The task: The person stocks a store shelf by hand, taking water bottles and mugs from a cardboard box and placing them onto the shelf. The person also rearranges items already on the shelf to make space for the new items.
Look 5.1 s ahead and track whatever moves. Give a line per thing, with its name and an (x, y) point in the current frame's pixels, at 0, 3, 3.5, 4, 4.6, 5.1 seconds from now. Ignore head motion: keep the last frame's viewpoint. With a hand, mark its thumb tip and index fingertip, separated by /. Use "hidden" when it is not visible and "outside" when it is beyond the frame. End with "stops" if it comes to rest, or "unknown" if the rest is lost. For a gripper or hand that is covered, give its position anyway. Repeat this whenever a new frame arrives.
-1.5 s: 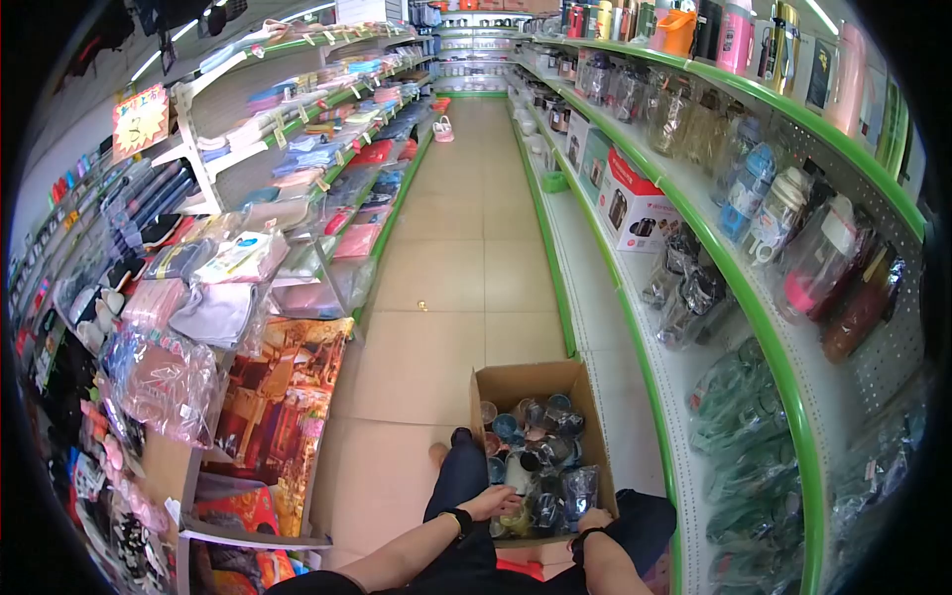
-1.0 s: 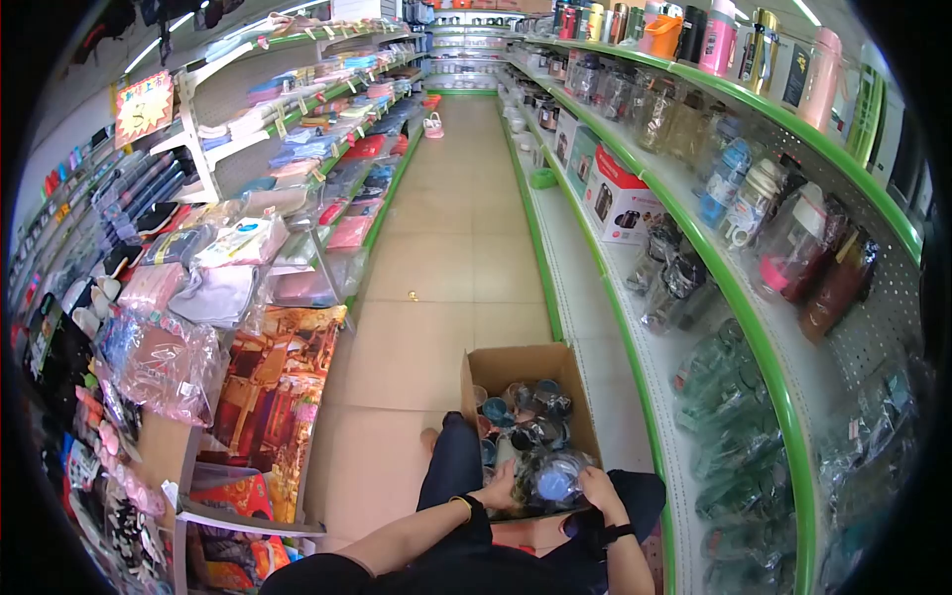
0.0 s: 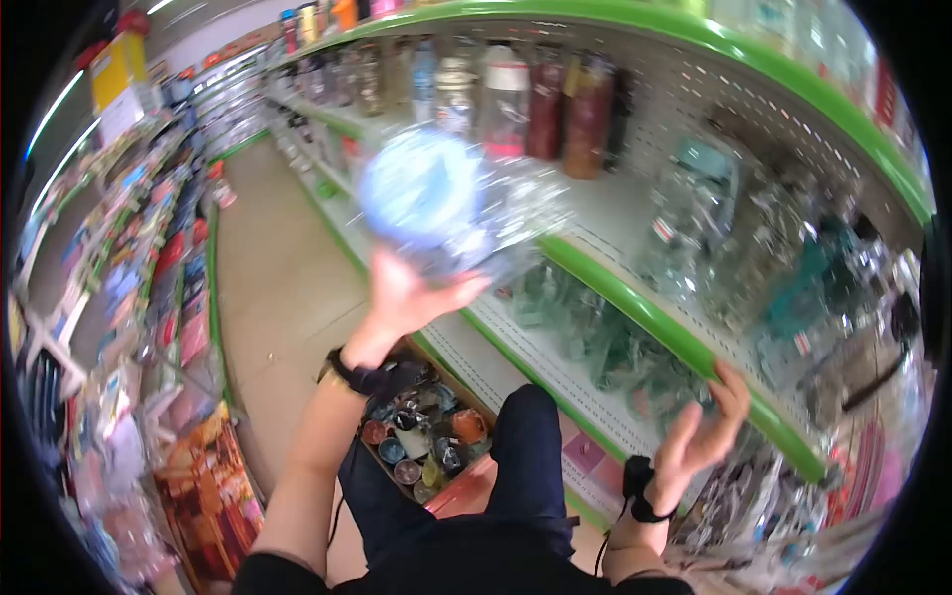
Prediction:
blue bottle in plastic wrap: (446, 208) (647, 151) stops
dark gray bottle in plastic wrap: (441, 443) (441, 443) hidden hidden (417, 429) (455, 339)

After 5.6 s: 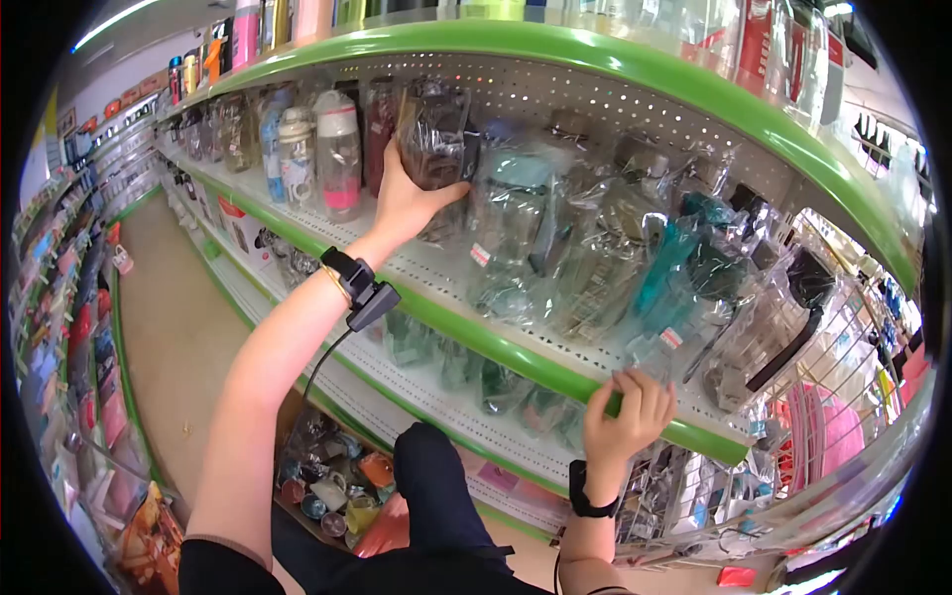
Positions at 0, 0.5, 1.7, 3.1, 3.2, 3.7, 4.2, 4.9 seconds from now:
dark gray bottle in plastic wrap: (434, 149) (467, 162) (462, 187) (462, 187) (462, 187) (462, 187) hidden hidden
large smoky COOL bottle: hidden hidden (324, 456) (237, 385) (236, 343) (327, 200) (433, 190) (436, 190)
left hand: (463, 187)/(406, 128) (491, 203)/(428, 155) (327, 477)/(302, 449) (184, 396)/(171, 352) (175, 362)/(165, 319) (287, 142)/(265, 108) (461, 124)/(428, 96) (282, 235)/(257, 177)

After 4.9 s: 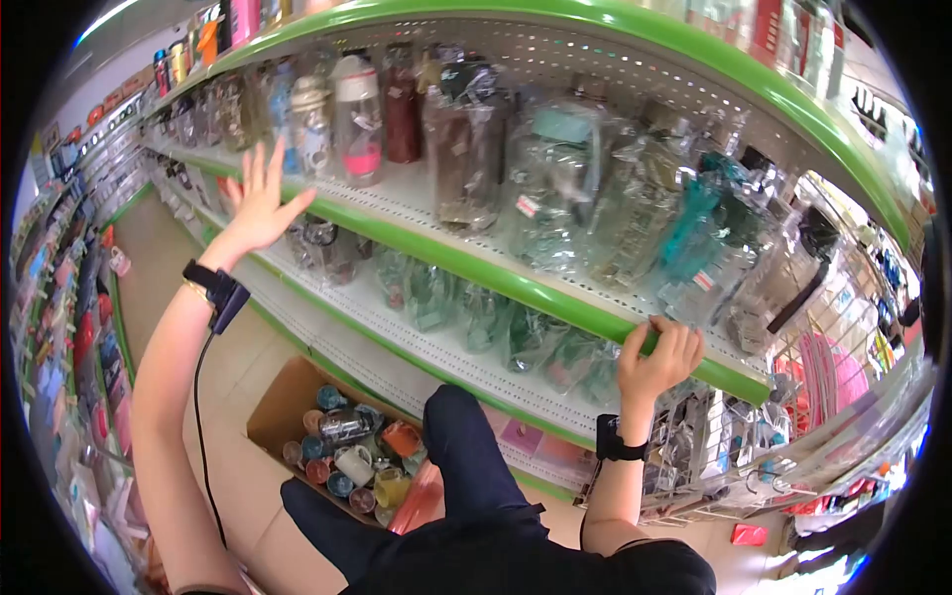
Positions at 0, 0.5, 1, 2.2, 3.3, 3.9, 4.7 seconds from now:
small smoky bottle with black lid: (350, 425) (350, 425) (345, 420) (334, 411) (394, 139) stops
left hand: (310, 200)/(278, 143) (286, 402)/(253, 371) (344, 443)/(333, 413) (345, 429)/(315, 414) (423, 158)/(375, 140) (417, 186)/(361, 156) (420, 189)/(362, 159)
right hand: (647, 327)/(653, 322) (660, 318)/(661, 316) (680, 318)/(681, 319) (654, 319)/(654, 327) stops

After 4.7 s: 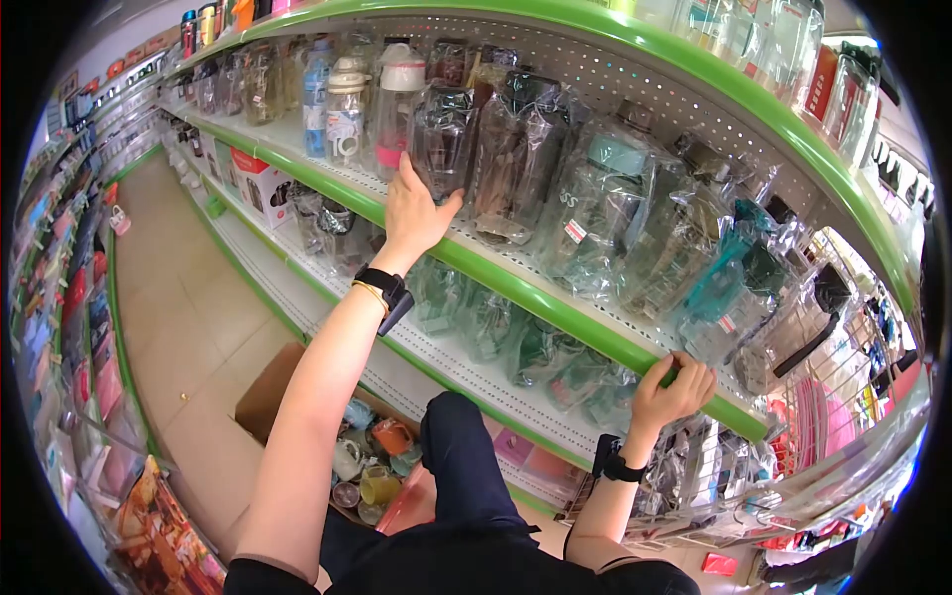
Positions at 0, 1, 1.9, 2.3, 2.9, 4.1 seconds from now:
small smoky bottle with black lid: (443, 141) (442, 146) (442, 153) (442, 153) (442, 153) (313, 204)
left hand: (458, 193)/(401, 153) (455, 193)/(400, 149) (436, 220)/(391, 181) (410, 489)/(386, 465) (377, 319)/(368, 304) (253, 151)/(249, 109)

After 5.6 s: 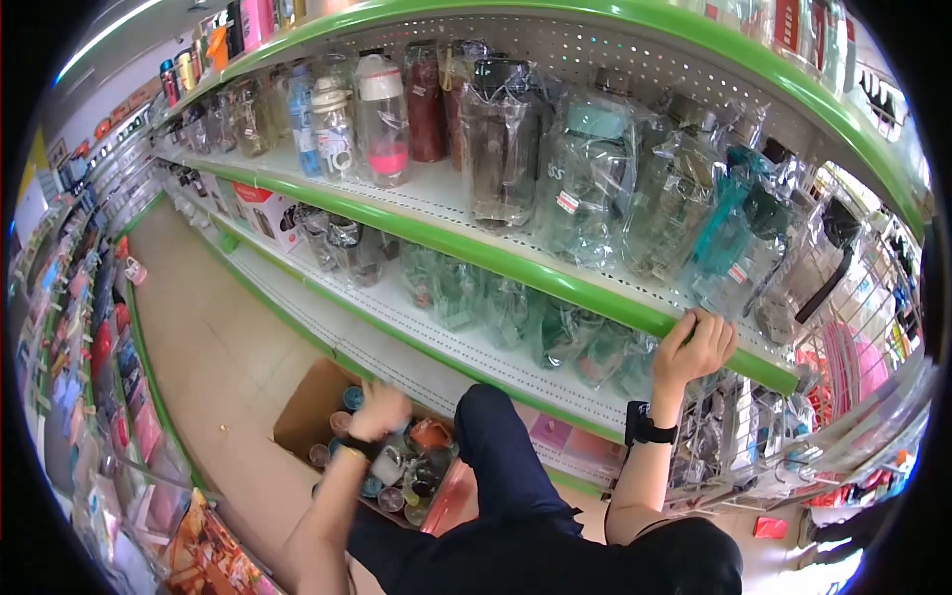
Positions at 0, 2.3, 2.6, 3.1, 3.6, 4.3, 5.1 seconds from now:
clear jug with pale teal lid: (591, 181) (591, 181) (591, 181) (591, 181) (591, 181) (591, 181) (543, 188)

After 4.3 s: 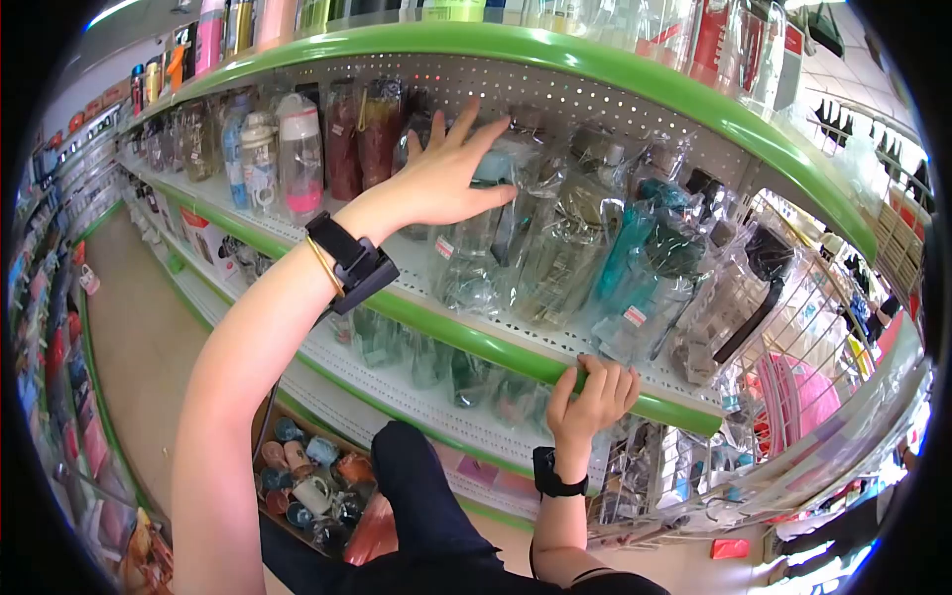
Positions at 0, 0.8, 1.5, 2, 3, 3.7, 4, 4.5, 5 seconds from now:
clear jug with pale teal lid: (479, 235) (413, 235) (284, 496) (321, 496) (323, 486) stops
olive-tinted clear bottle in plastic wrap: (568, 245) (568, 245) (568, 245) (568, 245) (568, 245) (275, 354) (237, 445) (291, 488) (296, 504)
left hand: (504, 191)/(491, 125) (407, 243)/(381, 167) (280, 498)/(253, 492) (332, 520)/(299, 496) (605, 220)/(602, 149) (309, 403)/(195, 363) (250, 452)/(213, 433) (301, 496)/(279, 473) (314, 525)/(299, 506)
right hand: (577, 370)/(584, 360) (575, 366)/(580, 358) (584, 347)/(594, 350) (576, 353)/(586, 351) (576, 366)/(584, 357) (576, 357)/(585, 354) (582, 348)/(595, 347) stops

